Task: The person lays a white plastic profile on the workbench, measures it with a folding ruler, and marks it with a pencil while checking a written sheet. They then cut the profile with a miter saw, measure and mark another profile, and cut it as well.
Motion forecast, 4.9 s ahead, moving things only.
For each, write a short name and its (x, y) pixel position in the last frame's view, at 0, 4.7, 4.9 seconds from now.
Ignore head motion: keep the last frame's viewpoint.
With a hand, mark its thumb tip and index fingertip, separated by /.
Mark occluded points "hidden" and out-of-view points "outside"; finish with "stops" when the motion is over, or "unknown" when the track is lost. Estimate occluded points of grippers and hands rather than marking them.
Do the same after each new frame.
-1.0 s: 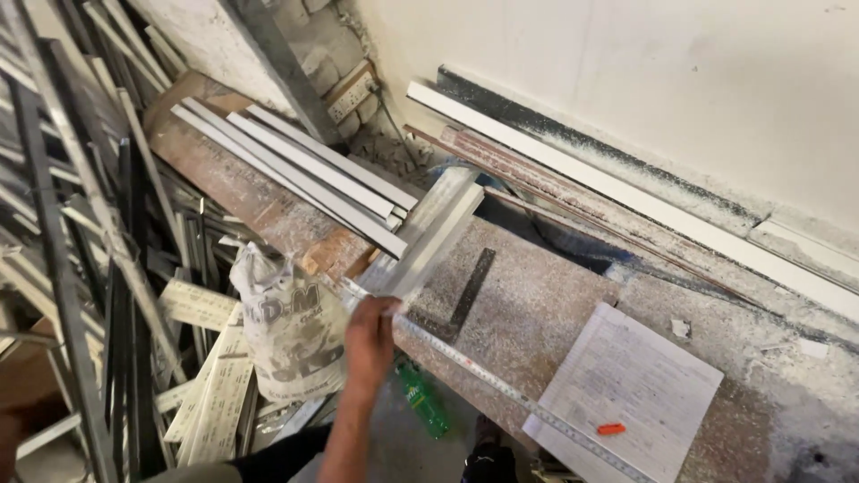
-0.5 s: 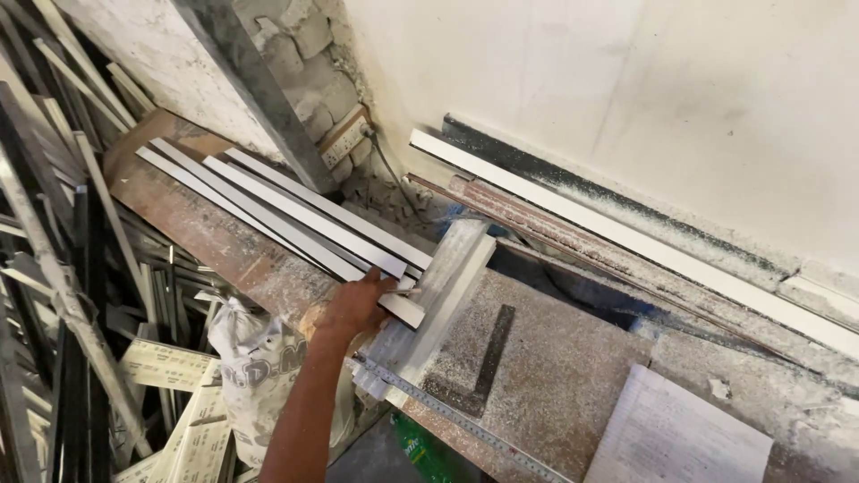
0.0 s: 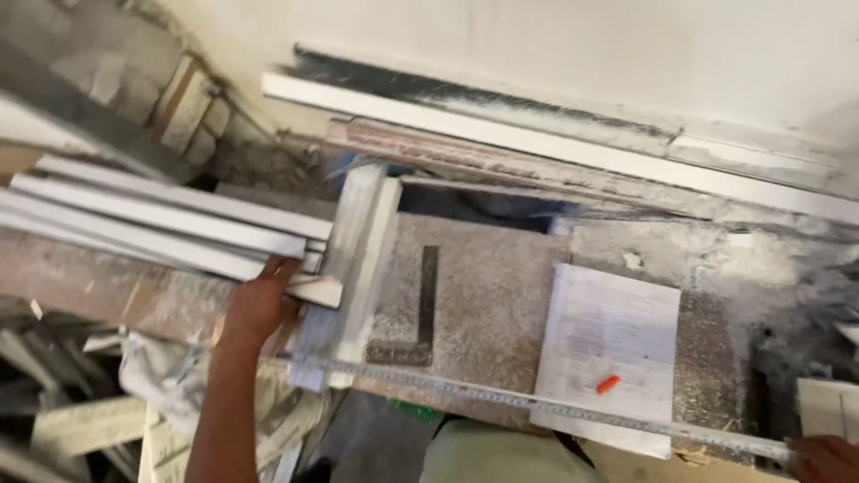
white plastic profile with black seal: (604, 413) (707, 451) (697, 456)
long white plastic profile: hidden (537, 175) (585, 167)
orange tape measure: (550, 407) (607, 430) (586, 435)
orange and clear pen: hidden (387, 136) (430, 109)
left hand: (287, 301)/(293, 261) (363, 158)/(363, 136) (418, 142)/(401, 98)
right hand: (803, 462)/(797, 442) (742, 466)/(749, 454) (739, 475)/(747, 462)

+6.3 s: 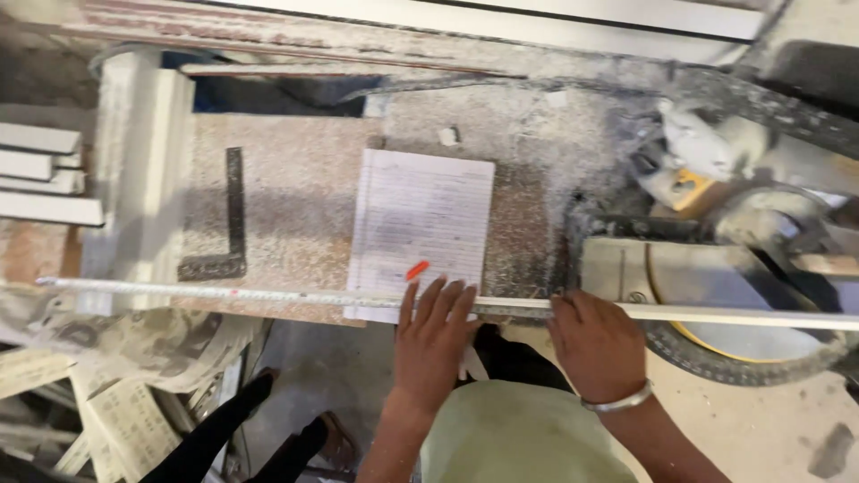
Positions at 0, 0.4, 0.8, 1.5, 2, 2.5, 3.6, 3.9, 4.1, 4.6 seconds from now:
left hand: (475, 319)/(470, 290) (462, 311)/(470, 301) (469, 310)/(475, 304) stops

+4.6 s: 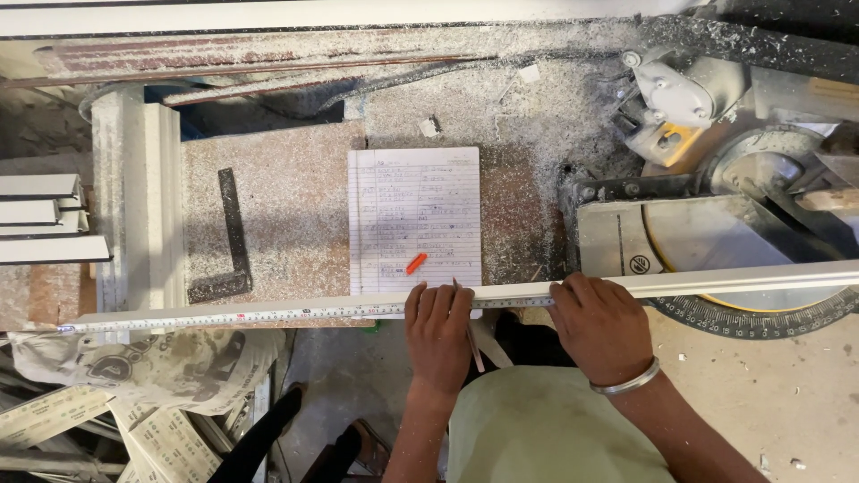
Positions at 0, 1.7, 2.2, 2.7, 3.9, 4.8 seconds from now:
white plastic profile with black seal: (503, 291) (483, 285) (488, 286) (481, 285) (479, 288) (502, 289)
orange tape measure: (309, 314) (287, 296) (290, 307) (285, 302) (321, 299) (296, 312)
orange and clear pen: (474, 347) hidden (371, 350) (371, 419) (405, 410) (483, 329)
right hand: (550, 305)/(558, 289) (539, 295)/(547, 282) (535, 300)/(543, 286) (534, 296)/(543, 285) (535, 303)/(544, 287) (546, 306)/(552, 290)

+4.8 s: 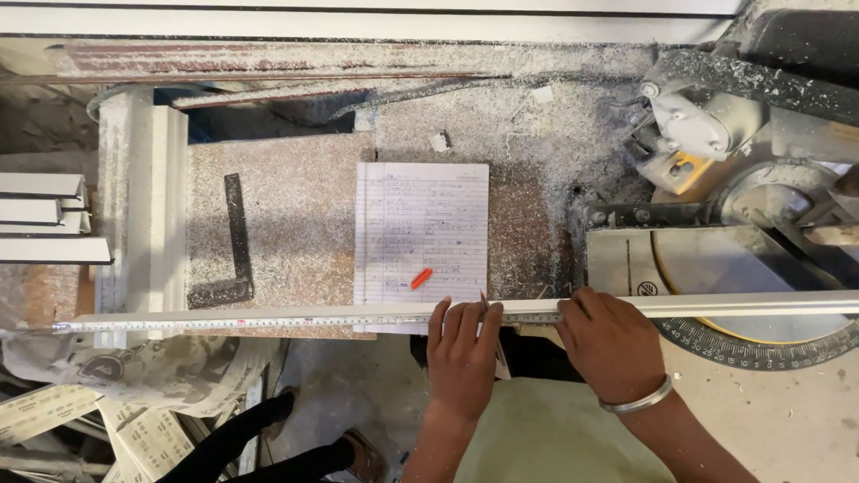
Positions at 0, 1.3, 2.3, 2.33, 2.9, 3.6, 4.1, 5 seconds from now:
white plastic profile with black seal: (517, 306) (524, 309) (523, 307) (524, 307) (521, 308) (467, 309) (428, 305) (435, 303)
orange tape measure: (309, 322) (319, 327) (318, 327) (318, 326) (319, 326) (284, 325) (342, 318) (267, 315)
orange and clear pen: (497, 346) (504, 354) (505, 352) (505, 352) (505, 353) (428, 359) (325, 338) (416, 351)
left hand: (489, 323)/(494, 304) (491, 321)/(498, 308) (490, 326)/(497, 309) (490, 326)/(497, 309) (490, 322)/(498, 308) (416, 317)/(422, 310) (313, 317)/(320, 309) (397, 312)/(405, 304)

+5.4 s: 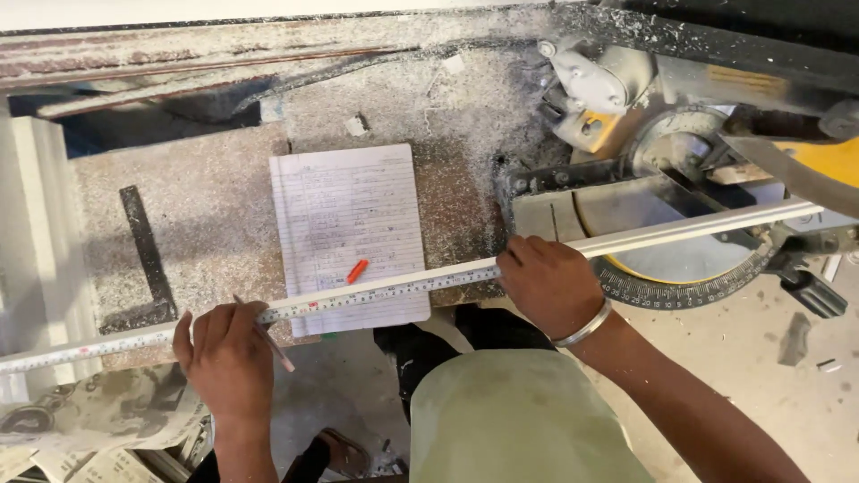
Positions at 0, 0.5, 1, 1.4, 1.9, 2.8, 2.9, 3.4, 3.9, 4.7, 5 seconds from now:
white plastic profile with black seal: (356, 288) (380, 279) (311, 293) (313, 287) (331, 273) (396, 235) (397, 235) (401, 234) (409, 235) (411, 235) (401, 241)
orange tape measure: (302, 310) (262, 311) (301, 308) (297, 302) (308, 289) (342, 269) (342, 268) (346, 267) (353, 264) (355, 264) (348, 268)
orange and clear pen: (271, 342) (362, 317) (247, 340) (247, 335) (263, 319) (438, 327) (438, 325) (445, 323) (445, 320) (446, 320) (441, 325)
left hand: (249, 312)/(261, 307) (352, 300)/(352, 285) (234, 312)/(245, 316) (216, 316)/(237, 314) (271, 303)/(257, 298) (464, 282)/(455, 284) stops
right hand: (504, 280)/(514, 271) (508, 279)/(516, 268) (525, 273)/(532, 265) (509, 282)/(526, 260) (507, 264)/(522, 255) (513, 256)/(525, 252) (513, 257)/(526, 254) (513, 256)/(525, 250) stops

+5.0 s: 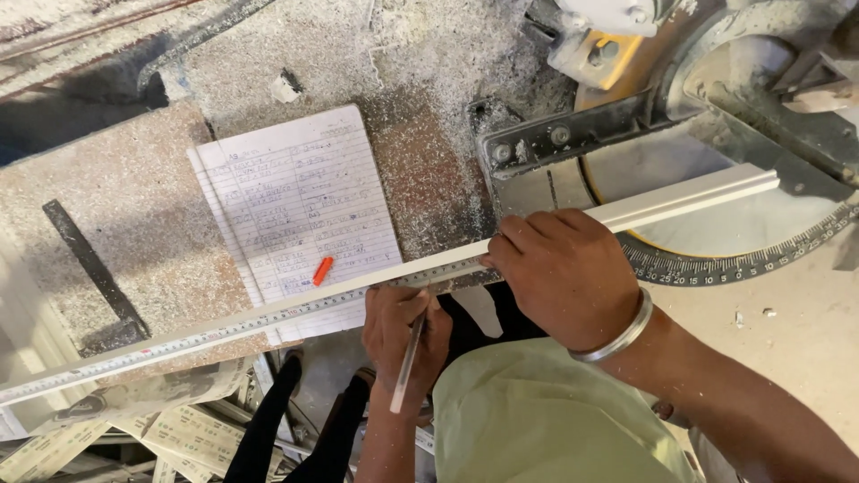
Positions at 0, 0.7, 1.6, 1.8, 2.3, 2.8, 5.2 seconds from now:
white plastic profile with black seal: (322, 294) (176, 344) (176, 344) (227, 352) (355, 312) (339, 317) outside
orange tape measure: (275, 318) (194, 405) (413, 323) (390, 282) (396, 284) hidden hidden
orange and clear pen: (408, 357) (277, 453) (279, 438) (289, 347) (302, 370) (364, 301) hidden
left hand: (432, 294)/(421, 302) (253, 425)/(281, 360) (295, 380)/(308, 354) (322, 312)/(300, 279) (374, 316)/(385, 294) (432, 277)/(430, 270) unknown
right hand: (496, 266)/(507, 256) (490, 368)/(486, 319) (387, 319)/(403, 269) (404, 289)/(428, 255) (454, 289)/(484, 243) (458, 283)/(487, 239) outside

